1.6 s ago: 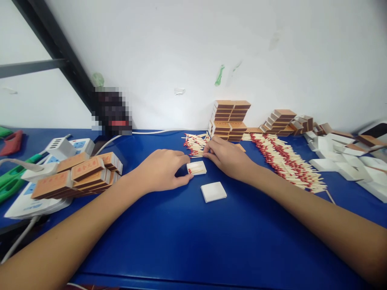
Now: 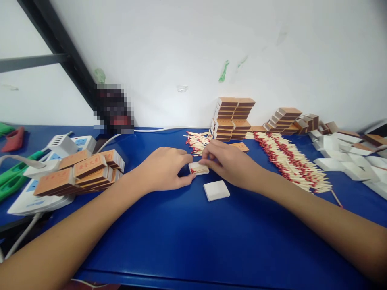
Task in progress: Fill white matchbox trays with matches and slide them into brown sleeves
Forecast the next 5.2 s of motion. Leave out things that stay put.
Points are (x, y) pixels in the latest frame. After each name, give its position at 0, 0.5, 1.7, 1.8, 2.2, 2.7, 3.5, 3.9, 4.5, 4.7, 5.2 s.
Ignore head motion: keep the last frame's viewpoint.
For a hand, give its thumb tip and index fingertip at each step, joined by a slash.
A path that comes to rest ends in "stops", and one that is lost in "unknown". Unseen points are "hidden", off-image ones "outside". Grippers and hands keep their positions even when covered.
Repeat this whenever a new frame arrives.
red-tipped match: hidden (201, 156) (200, 156) (199, 158) (197, 166) hidden hidden hidden hidden hidden hidden
red-tipped match: hidden hidden hidden hidden hidden (199, 155) (199, 155) (202, 155) (200, 159) (197, 167) hidden

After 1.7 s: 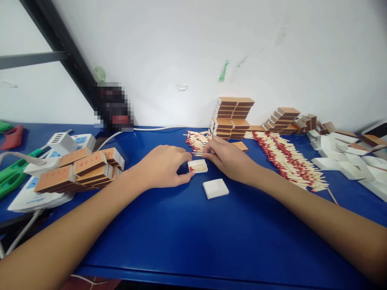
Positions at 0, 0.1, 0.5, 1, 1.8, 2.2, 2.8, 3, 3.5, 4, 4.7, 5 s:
red-tipped match: (199, 155) (198, 157) (197, 166) hidden hidden hidden hidden hidden hidden hidden hidden hidden
red-tipped match: hidden hidden hidden (198, 155) (198, 154) (201, 154) (199, 158) (197, 166) hidden hidden hidden hidden
red-tipped match: hidden hidden hidden hidden hidden hidden hidden hidden (199, 154) (198, 157) (201, 156) (198, 163)
right hand: (205, 153)/(206, 157) (204, 155)/(206, 159) (202, 161)/(206, 165) (204, 154)/(206, 157) (202, 155)/(205, 156) (207, 153)/(210, 155) (207, 155)/(208, 159) (203, 162)/(205, 166) (205, 154)/(206, 156) (202, 156)/(203, 158) (204, 154)/(208, 157) (201, 157)/(204, 161)

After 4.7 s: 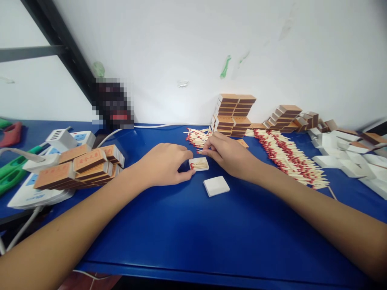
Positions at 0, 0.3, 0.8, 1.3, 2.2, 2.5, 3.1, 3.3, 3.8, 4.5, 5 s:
red-tipped match: (201, 152) (199, 160) hidden hidden hidden hidden hidden hidden hidden hidden hidden
red-tipped match: hidden hidden (202, 150) (202, 149) (202, 148) (202, 149) (204, 150) (204, 149) (201, 151) (198, 162) hidden
right hand: (204, 151)/(209, 153) (201, 154)/(204, 157) (208, 149)/(211, 151) (208, 148)/(210, 150) (209, 148)/(209, 148) (209, 148)/(210, 150) (213, 149)/(214, 150) (216, 148)/(215, 149) (206, 149)/(209, 152) (202, 160)/(205, 164) (207, 150)/(204, 149)

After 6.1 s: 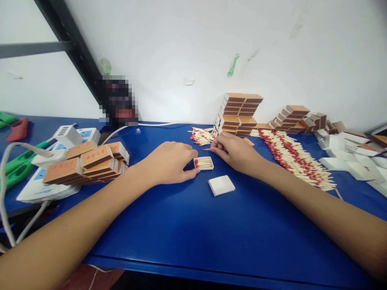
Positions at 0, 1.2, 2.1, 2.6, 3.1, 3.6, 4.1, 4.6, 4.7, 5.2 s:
red-tipped match: (207, 149) (203, 159) hidden hidden hidden hidden hidden hidden hidden hidden
red-tipped match: hidden hidden (206, 150) (201, 160) hidden hidden hidden hidden hidden hidden
red-tipped match: hidden hidden hidden hidden (203, 145) (204, 149) (202, 157) hidden hidden hidden
right hand: (213, 148)/(214, 150) (209, 154)/(209, 158) (210, 149)/(211, 152) (205, 159)/(207, 163) (211, 148)/(204, 146) (209, 149)/(209, 151) (208, 156)/(210, 162) (207, 149)/(199, 143) (206, 149)/(199, 144) (208, 149)/(208, 151)

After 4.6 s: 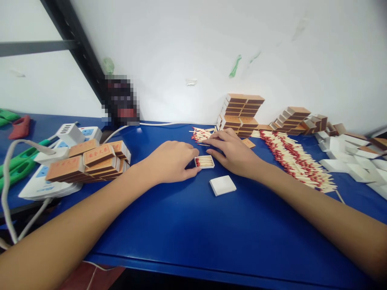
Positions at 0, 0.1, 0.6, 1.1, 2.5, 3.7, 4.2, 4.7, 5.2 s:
red-tipped match: (204, 144) (205, 144) (206, 151) (207, 152) (207, 151) hidden hidden hidden hidden
red-tipped match: hidden hidden hidden hidden hidden (204, 149) (208, 149) (205, 160) hidden
right hand: (208, 149)/(200, 143) (208, 149)/(200, 144) (209, 149)/(210, 151) (209, 150)/(212, 154) (210, 151)/(214, 155) (208, 148)/(208, 150) (213, 147)/(216, 151) (207, 159)/(213, 162) (206, 162)/(213, 166)

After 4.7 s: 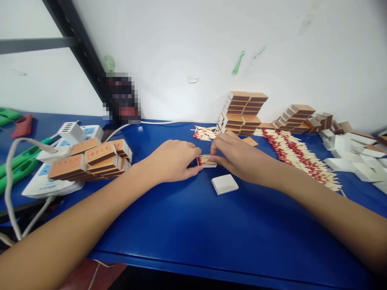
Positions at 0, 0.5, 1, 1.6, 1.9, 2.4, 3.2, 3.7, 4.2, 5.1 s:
red-tipped match: hidden hidden hidden hidden hidden hidden hidden (205, 140) (206, 147) (209, 151)
right hand: (209, 158)/(215, 161) (207, 161)/(214, 164) (207, 158)/(214, 160) (209, 155)/(215, 159) (206, 157)/(211, 157) (206, 158)/(210, 160) (206, 160)/(209, 164) (212, 147)/(203, 142) (210, 147)/(210, 149) (212, 149)/(216, 154)

